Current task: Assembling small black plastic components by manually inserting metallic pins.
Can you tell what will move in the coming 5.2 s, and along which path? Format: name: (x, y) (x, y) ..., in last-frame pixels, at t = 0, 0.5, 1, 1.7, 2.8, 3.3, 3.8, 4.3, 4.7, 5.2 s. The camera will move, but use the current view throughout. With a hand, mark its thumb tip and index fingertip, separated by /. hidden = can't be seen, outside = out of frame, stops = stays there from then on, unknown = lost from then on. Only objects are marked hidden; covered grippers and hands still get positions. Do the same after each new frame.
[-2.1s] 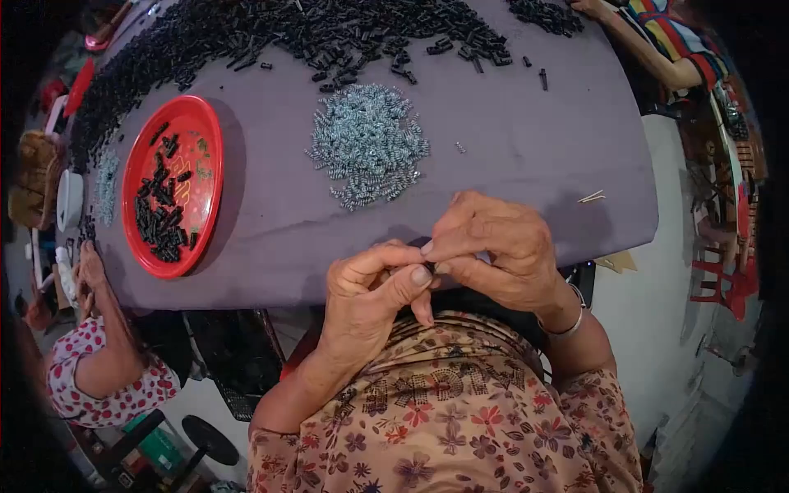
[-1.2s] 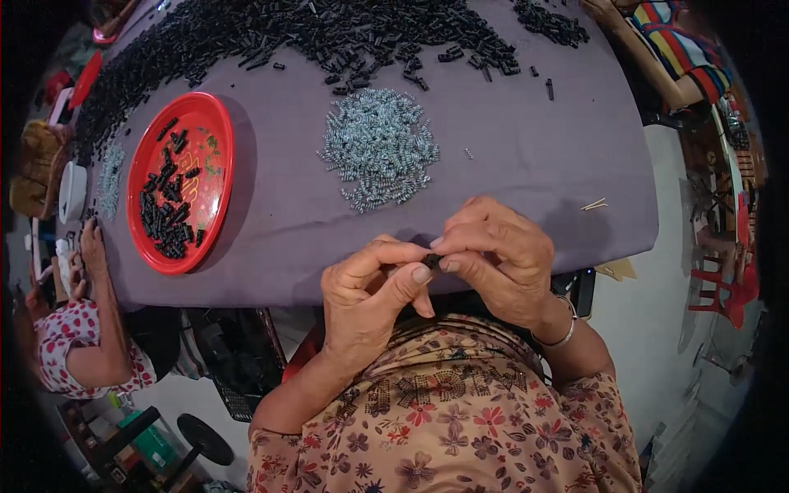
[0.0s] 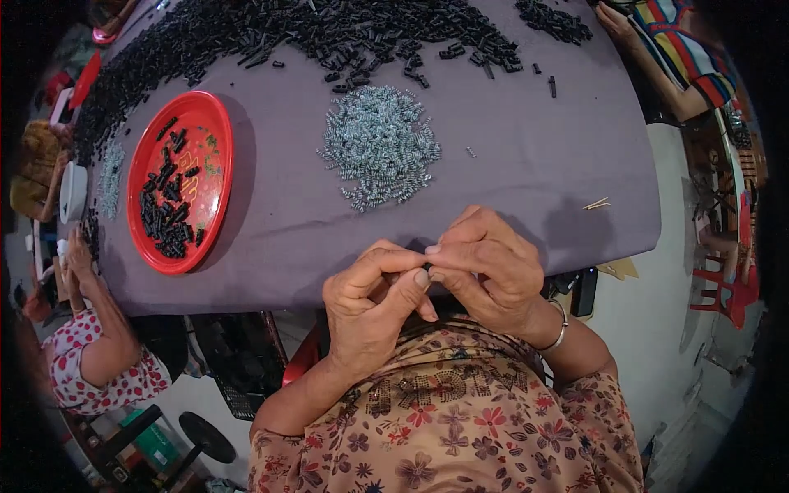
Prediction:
right hand: (429, 271)/(433, 250) (431, 267)/(432, 249) (429, 273)/(426, 250) (414, 283)/(423, 244) (424, 278)/(431, 239) (424, 284)/(430, 240) (422, 278)/(430, 243) (424, 281)/(430, 241) (419, 286)/(423, 247) (423, 279)/(431, 240)

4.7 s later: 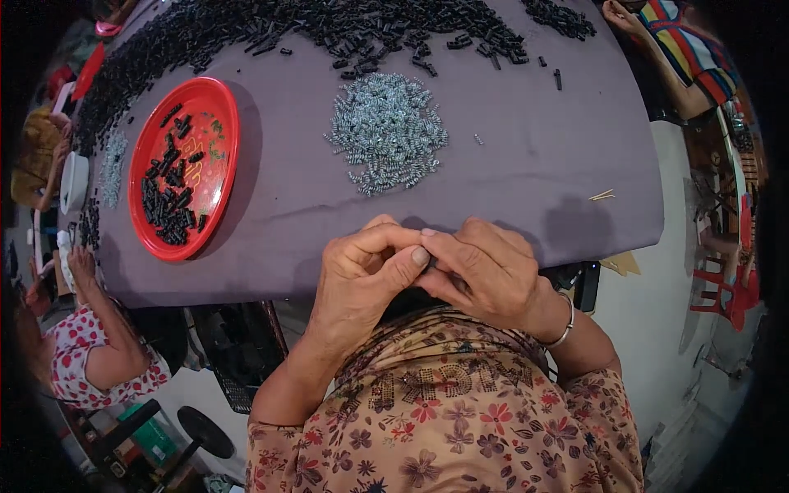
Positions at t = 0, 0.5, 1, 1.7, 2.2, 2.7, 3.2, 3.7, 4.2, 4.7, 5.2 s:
black plastic two-part assembly: (428, 253) (432, 249) (430, 258) (423, 259) (430, 244) (428, 244) (446, 252) (455, 252) (439, 246) (432, 245) (430, 245)
left hand: (424, 253)/(434, 242) (421, 250)/(435, 242) (425, 259)/(430, 254) (418, 250)/(422, 263) (419, 251)/(428, 241) (425, 257)/(423, 237) (404, 244)/(435, 246) (407, 245)/(441, 247) (419, 249)/(425, 235) (419, 254)/(419, 230) (418, 250)/(419, 231)
right hand: (427, 273)/(433, 231) (432, 266)/(442, 223) (430, 273)/(439, 237) (422, 270)/(429, 246) (428, 265)/(444, 229) (428, 263)/(435, 221) (436, 261)/(452, 235) (438, 260)/(460, 238) (429, 273)/(448, 229) (437, 257)/(447, 233) (437, 258)/(443, 236)

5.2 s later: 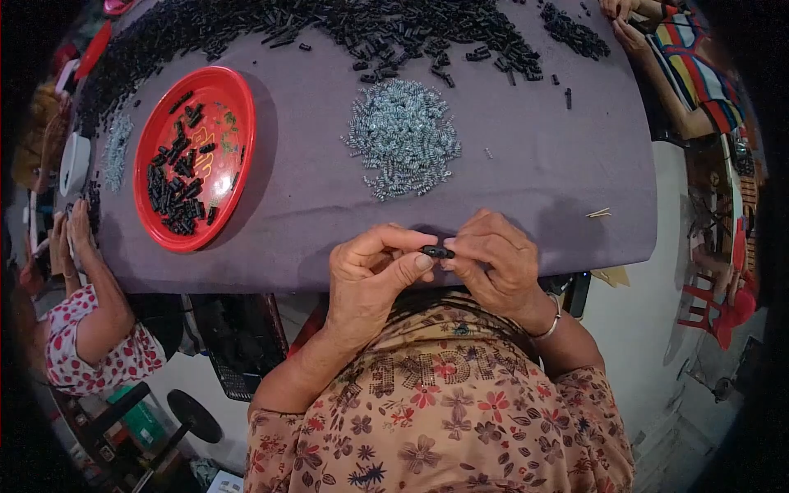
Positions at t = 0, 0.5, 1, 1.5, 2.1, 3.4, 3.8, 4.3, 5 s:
black plastic two-part assembly: (438, 251) (446, 193) hidden hidden hidden hidden hidden hidden hidden
left hand: (427, 255)/(429, 238) (424, 242)/(425, 233) (431, 254)/(429, 234) (449, 231)/(451, 233) (450, 243)/(452, 240) (442, 247)/(438, 227) (443, 249)/(440, 226) (452, 263)/(447, 239) (440, 241)/(444, 227)
right hand: (443, 263)/(451, 244) (446, 205)/(449, 193) (397, 200)/(398, 181) (502, 84)/(501, 77) (489, 69)/(489, 60) (454, 249)/(463, 225) (453, 249)/(461, 225) (448, 252)/(446, 234) (500, 151)/(498, 137)

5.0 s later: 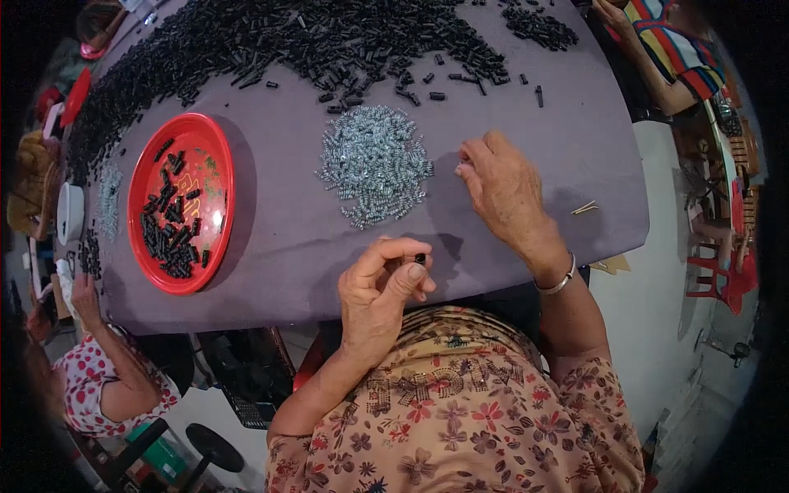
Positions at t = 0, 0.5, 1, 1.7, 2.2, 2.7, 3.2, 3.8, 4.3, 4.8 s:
black plastic sleeve: (420, 259) (423, 267) (435, 273) (429, 268) (424, 260) (424, 260) (425, 260) (416, 260) (428, 277) (431, 278)
small metal spring: (461, 157) (470, 231) (439, 275) hidden hidden hidden hidden hidden hidden hidden
black plastic plunger: hidden hidden hidden hidden hidden hidden hidden (477, 243) (461, 275) (460, 272)
left hand: (421, 263)/(424, 248) (421, 272)/(427, 256) (432, 282)/(431, 264) (429, 275)/(428, 259) (424, 265)/(429, 252) (424, 264)/(428, 254) (427, 265)/(431, 254) (416, 266)/(424, 255) (427, 287)/(435, 270) (431, 286)/(438, 270)
right hand: (475, 163)/(470, 149) (477, 212)/(468, 215) (445, 275)/(445, 261) (456, 266)/(453, 244) (480, 193)/(476, 174) (482, 106)/(476, 89) (459, 85)/(461, 76) (500, 233)/(475, 228) (469, 273)/(450, 262) (469, 270)/(452, 257)

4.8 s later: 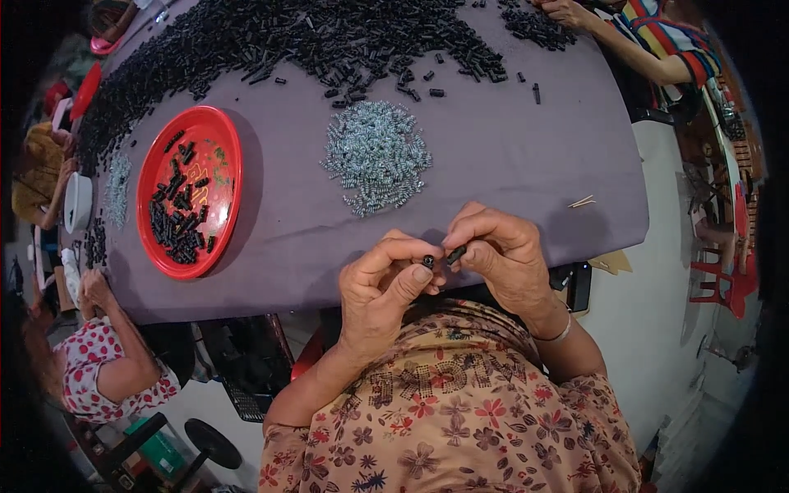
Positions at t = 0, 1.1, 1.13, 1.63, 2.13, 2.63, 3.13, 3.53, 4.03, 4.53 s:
black plastic sleeve: (428, 261) (442, 267) (442, 267) (444, 270) (444, 274) (446, 271) (451, 274) (446, 270) (443, 266) (439, 263)
left hand: (427, 269)/(435, 254) (437, 275)/(442, 258) (438, 276)/(442, 258) (439, 278)/(444, 261) (428, 274)/(445, 257) (427, 271)/(445, 258) (444, 278)/(454, 264) (441, 275)/(452, 268) (436, 268)/(447, 263) (434, 265)/(442, 266)
right hand: (464, 253)/(448, 241) (457, 269)/(456, 249) (456, 270)/(456, 249) (450, 269)/(452, 249) (454, 263)/(457, 247) (456, 260)/(457, 247) (457, 274)/(462, 253) (452, 276)/(455, 251) (443, 292)/(448, 246) (439, 275)/(446, 240)

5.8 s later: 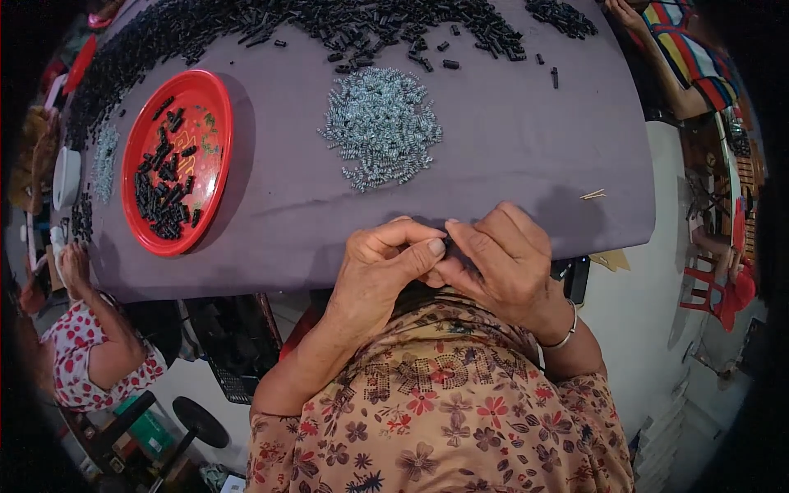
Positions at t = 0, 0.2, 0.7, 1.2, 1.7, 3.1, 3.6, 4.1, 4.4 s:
black plastic sleeve: (445, 246) (445, 247) (439, 250) (457, 251) (446, 248) (444, 243) (442, 244) (259, 137) hidden
black plastic plunger: hidden hidden hidden hidden hidden (458, 234) (452, 239) (269, 128) hidden
left hand: (438, 245)/(448, 240) (437, 242)/(448, 241) (433, 245)/(435, 248) (434, 241)/(456, 247) (426, 236)/(447, 241) (417, 225)/(441, 245) (421, 229)/(440, 247) (405, 219)/(422, 232) (411, 220)/(427, 232)
right hand: (448, 258)/(460, 225) (447, 259)/(457, 235) (444, 258)/(455, 247) (451, 257)/(462, 237) (442, 261)/(461, 234) (459, 240)/(459, 223) (455, 242)/(456, 222) (282, 137)/(284, 116) (406, 115)/(404, 105)

